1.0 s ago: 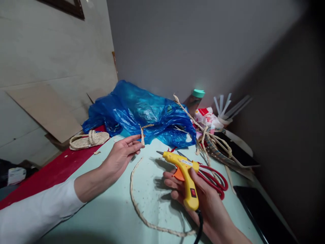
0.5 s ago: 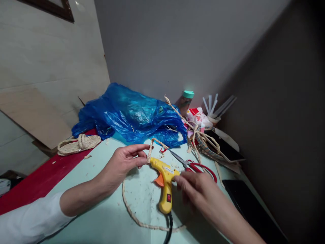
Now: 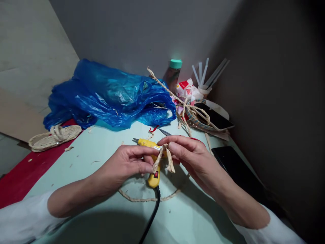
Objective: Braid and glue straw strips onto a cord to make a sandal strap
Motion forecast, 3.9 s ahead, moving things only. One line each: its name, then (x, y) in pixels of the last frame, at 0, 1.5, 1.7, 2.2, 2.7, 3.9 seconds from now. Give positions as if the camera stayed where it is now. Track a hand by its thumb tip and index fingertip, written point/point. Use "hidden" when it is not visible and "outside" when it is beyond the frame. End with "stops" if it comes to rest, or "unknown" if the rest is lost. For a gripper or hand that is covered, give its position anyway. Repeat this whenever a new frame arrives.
short braided straw strip: (164, 149) (153, 159) (153, 158) (151, 161) stops
left hand: (158, 169)/(161, 156) (147, 164)/(156, 167) (145, 163)/(155, 165) (144, 162)/(150, 162) (146, 160)/(150, 158) (147, 160)/(148, 159)
right hand: (168, 143)/(159, 146) (157, 156)/(158, 155) (157, 159)/(157, 149) (158, 161)/(154, 161) (157, 165)/(149, 159) (160, 167)/(151, 162)

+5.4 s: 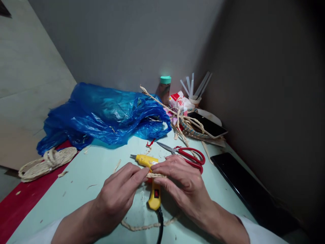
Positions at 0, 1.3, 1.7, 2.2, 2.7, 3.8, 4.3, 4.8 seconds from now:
short braided straw strip: (154, 176) (167, 149) (171, 151) (169, 152) (174, 150) (176, 156) (176, 158) (170, 165)
left hand: (137, 178)/(152, 171) (164, 149)/(158, 161) (169, 150)/(164, 163) (159, 161)/(161, 168) (172, 155)/(164, 168) (174, 157)/(165, 172) (173, 156)/(173, 173) (171, 165)/(170, 172)
right hand: (156, 178)/(150, 174) (178, 148)/(168, 143) (177, 148)/(172, 151) (175, 148)/(172, 154) (177, 149)/(169, 146) (176, 147)/(174, 150) (177, 147)/(179, 156) (170, 160)/(173, 166)

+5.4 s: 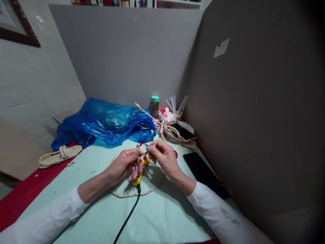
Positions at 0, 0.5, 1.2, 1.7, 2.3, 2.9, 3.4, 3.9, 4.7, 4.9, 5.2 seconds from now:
short braided straw strip: (145, 155) (144, 156) (145, 157) (143, 155) (146, 161) (153, 149) (154, 149) (153, 148) (152, 151) (151, 151) (148, 147)
left hand: (142, 150)/(145, 159) (143, 158)/(145, 162) (143, 159)/(137, 167) (140, 161)/(139, 166) (141, 169)/(140, 176) (137, 149)/(141, 150) (138, 144)/(136, 147) (133, 145)/(133, 149) (99, 162)/(108, 161) (96, 167)/(105, 168) (141, 150)/(147, 148)
right hand: (148, 146)/(149, 151) (145, 149)/(149, 155) (145, 150)/(149, 158) (144, 151)/(143, 158) (144, 155)/(144, 163) (154, 144)/(154, 151) (156, 143)/(156, 151) (154, 142)/(155, 151) (152, 146)/(153, 151) (151, 145)/(152, 152) (149, 142)/(150, 150)

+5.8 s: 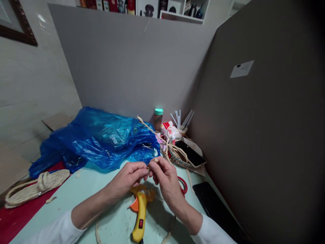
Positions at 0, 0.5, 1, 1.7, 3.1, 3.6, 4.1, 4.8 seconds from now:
short braided straw strip: (149, 166) (136, 147) (122, 131) (120, 131) (147, 197) (113, 130) (101, 127) (127, 136)
long braided straw cord: (168, 234) (155, 134) (158, 130) (169, 134) (157, 170) (127, 133) (110, 132) (149, 138)
left hand: (152, 171)/(147, 180) (137, 148)/(132, 160) (124, 137)/(120, 147) (123, 137)/(119, 145) (159, 178)/(167, 182) (117, 134)/(115, 143) (105, 130)/(106, 138) (126, 141)/(127, 151)
right hand: (151, 161)/(151, 171) (152, 132)/(149, 132) (154, 129)/(155, 127) (169, 130)/(167, 130) (176, 107)/(176, 113) (167, 140)/(165, 139) (76, 217)/(80, 217) (167, 147)/(166, 148)

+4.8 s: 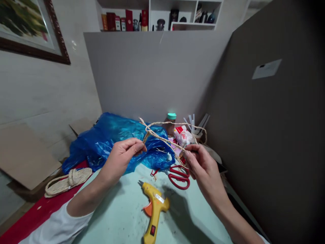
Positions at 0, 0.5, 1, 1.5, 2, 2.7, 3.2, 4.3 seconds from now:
short braided straw strip: (146, 138) (166, 158) (171, 165) (169, 165) (168, 165) (165, 160) (163, 161) (162, 164)
long braided straw cord: (167, 141) (164, 150) (172, 156) (171, 158) (171, 158) (169, 153) (168, 155) (165, 157)
left hand: (145, 143)/(146, 153) (160, 162)/(160, 176) (162, 169)/(163, 171) (157, 166)/(164, 167) (158, 168)/(160, 172) (156, 166)/(157, 173) (158, 169)/(159, 175) (159, 172)/(162, 180)
right hand: (185, 151)/(183, 152) (180, 160)/(175, 153) (188, 159)/(180, 157) (188, 164)/(185, 163) (188, 164)/(189, 165) (184, 173)/(185, 177) (175, 177)/(177, 183) (166, 183)/(165, 176)

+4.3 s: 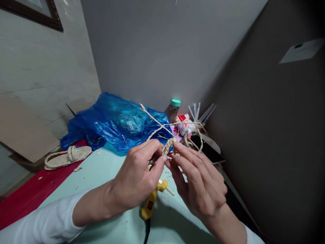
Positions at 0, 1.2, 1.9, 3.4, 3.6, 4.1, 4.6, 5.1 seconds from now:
short braided straw strip: (167, 147) (174, 151) (178, 153) (172, 151) (173, 153) (179, 153) (176, 151) (181, 153)
long braided straw cord: (171, 140) (178, 147) (180, 148) (174, 148) (175, 150) (181, 151) (178, 149) (183, 150)
left hand: (164, 155)/(166, 162) (164, 154)/(171, 161) (170, 158)/(169, 166) (166, 154)/(173, 151) (167, 155)/(176, 155) (171, 157)/(178, 164) (170, 154)/(177, 152) (171, 159)/(184, 151)
right hand: (170, 165)/(171, 158) (182, 150)/(179, 142) (188, 145)/(183, 141) (179, 153)/(175, 145) (178, 157)/(174, 146) (183, 155)/(179, 148) (181, 157)/(177, 136) (187, 155)/(184, 137)

